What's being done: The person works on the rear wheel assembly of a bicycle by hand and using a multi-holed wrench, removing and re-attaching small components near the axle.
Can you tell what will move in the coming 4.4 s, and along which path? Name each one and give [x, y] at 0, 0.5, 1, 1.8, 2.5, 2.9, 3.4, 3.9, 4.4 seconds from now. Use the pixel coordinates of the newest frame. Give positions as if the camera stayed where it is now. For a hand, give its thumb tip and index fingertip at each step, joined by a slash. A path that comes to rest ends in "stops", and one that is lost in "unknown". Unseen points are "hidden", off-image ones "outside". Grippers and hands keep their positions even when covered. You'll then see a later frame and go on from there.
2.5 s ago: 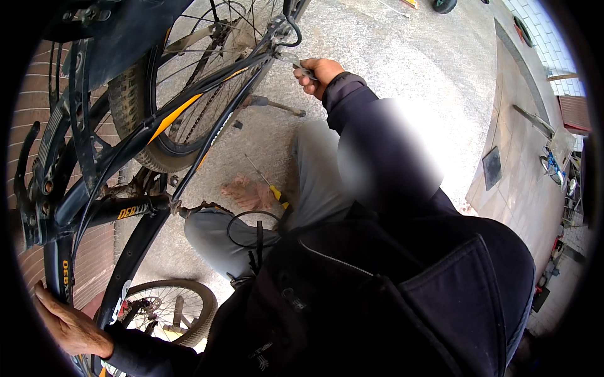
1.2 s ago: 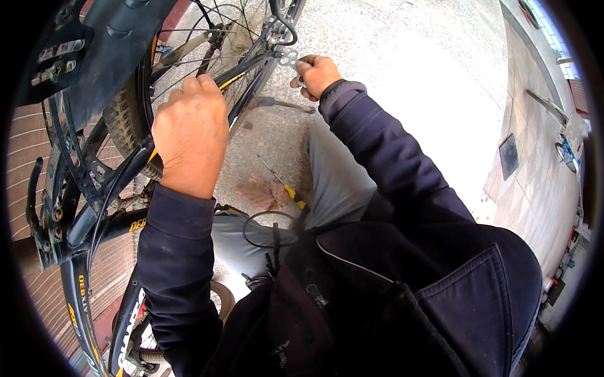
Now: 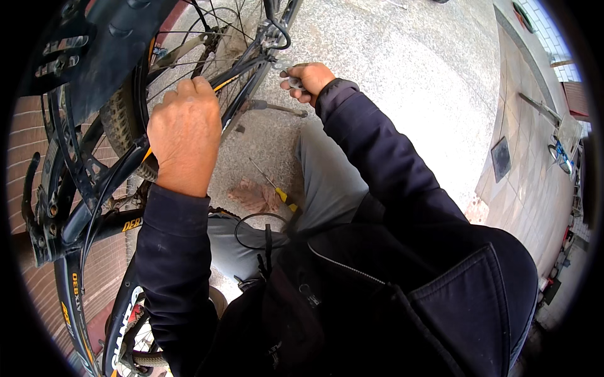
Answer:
left hand: [195, 98]/[196, 97] [198, 98]/[195, 99] [195, 100]/[193, 100] [197, 99]/[195, 99] [194, 99]/[195, 96] [194, 101]/[196, 96] [199, 102]/[198, 96] [204, 103]/[200, 95] [208, 106]/[202, 91]
right hand: [290, 70]/[283, 77] [291, 79]/[290, 78] [295, 79]/[291, 79] [284, 75]/[284, 73] [287, 77]/[282, 78] [291, 79]/[286, 80] [287, 76]/[284, 78] [289, 76]/[286, 79] [291, 81]/[289, 87]

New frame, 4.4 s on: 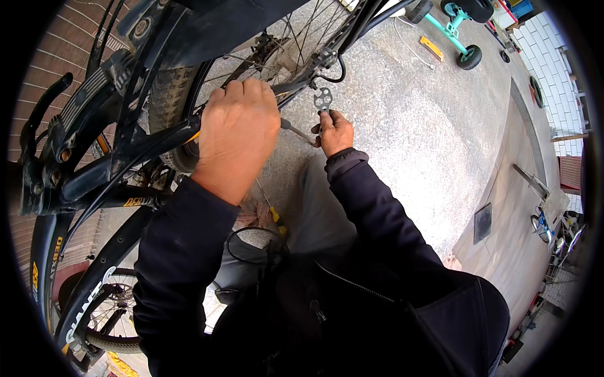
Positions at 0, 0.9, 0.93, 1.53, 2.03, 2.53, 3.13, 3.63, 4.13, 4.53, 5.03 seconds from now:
silver multi-holed wrench: [324, 109] [324, 107] [323, 107] [309, 109] [308, 106] [305, 98] [311, 99] [329, 99] [333, 106] [317, 111] [312, 117]
left hand: [257, 110]/[257, 94] [112, 245]/[88, 242] [114, 240]/[89, 237] [128, 168]/[110, 164] [118, 166]/[109, 167] [117, 170]/[104, 169] [124, 165]/[111, 166] [131, 160]/[113, 162] [136, 149]/[110, 154] [133, 149]/[111, 160] [134, 157]/[125, 162]
right hand: [323, 112]/[318, 116] [327, 117]/[321, 115] [327, 115]/[321, 114] [307, 112]/[303, 114] [305, 112]/[313, 108] [303, 106]/[307, 100] [303, 102]/[297, 106] [325, 104]/[320, 108] [328, 109]/[328, 114] [317, 113]/[315, 120] [317, 112]/[307, 122]

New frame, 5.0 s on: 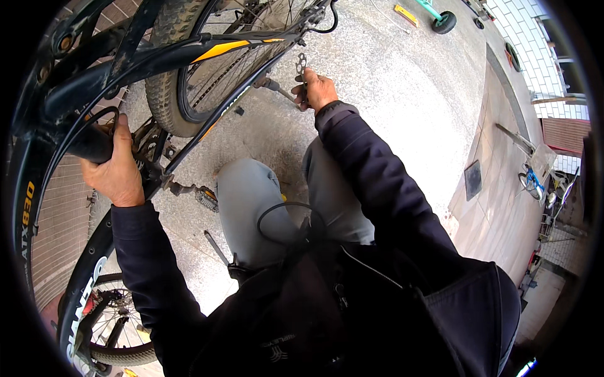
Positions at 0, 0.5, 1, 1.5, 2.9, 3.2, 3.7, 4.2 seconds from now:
silver multi-holed wrench: [302, 74] [284, 81] [284, 69] [289, 62] [304, 57] [303, 55] [289, 63] [287, 61]
left hand: [121, 117]/[111, 126] [115, 138]/[106, 134] [110, 139]/[92, 129] [109, 138]/[93, 132] [106, 141]/[91, 135] stops
right hand: [308, 67]/[297, 80] [283, 83]/[279, 85] [285, 75]/[288, 73] [288, 69]/[291, 67] [311, 53]/[300, 54] [303, 58]/[292, 61] [288, 71]/[291, 67] [286, 68]/[291, 62]

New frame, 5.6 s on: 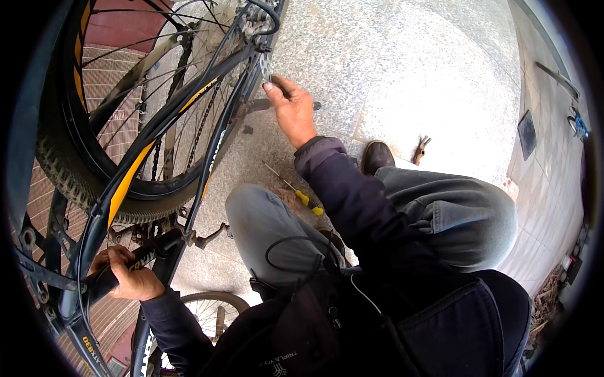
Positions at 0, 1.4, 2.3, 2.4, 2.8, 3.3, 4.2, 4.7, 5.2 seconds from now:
right hand: [268, 86]/[273, 78] [269, 85]/[274, 78] [260, 74]/[254, 82] [261, 70]/[254, 82] [263, 83]/[265, 82] [264, 80]/[267, 74] [268, 82]/[274, 74] [262, 66]/[253, 79] [266, 81]/[269, 78]

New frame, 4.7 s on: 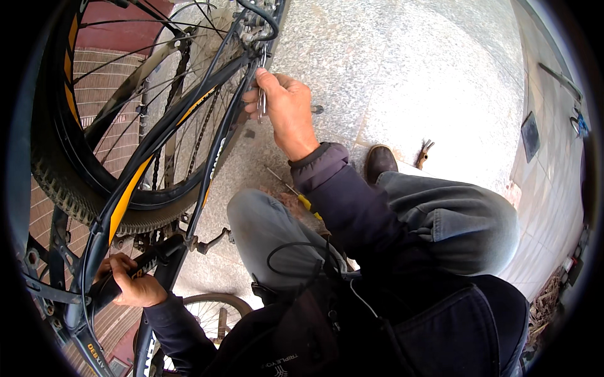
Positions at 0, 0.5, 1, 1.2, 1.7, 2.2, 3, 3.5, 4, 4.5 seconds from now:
right hand: [262, 72]/[253, 85] [267, 86]/[270, 83] [268, 82]/[269, 77] [262, 81]/[258, 86] [266, 79]/[265, 85] [265, 91]/[269, 89] [269, 84]/[277, 73] [267, 80]/[274, 68] [267, 80]/[272, 74] [267, 85]/[274, 74]

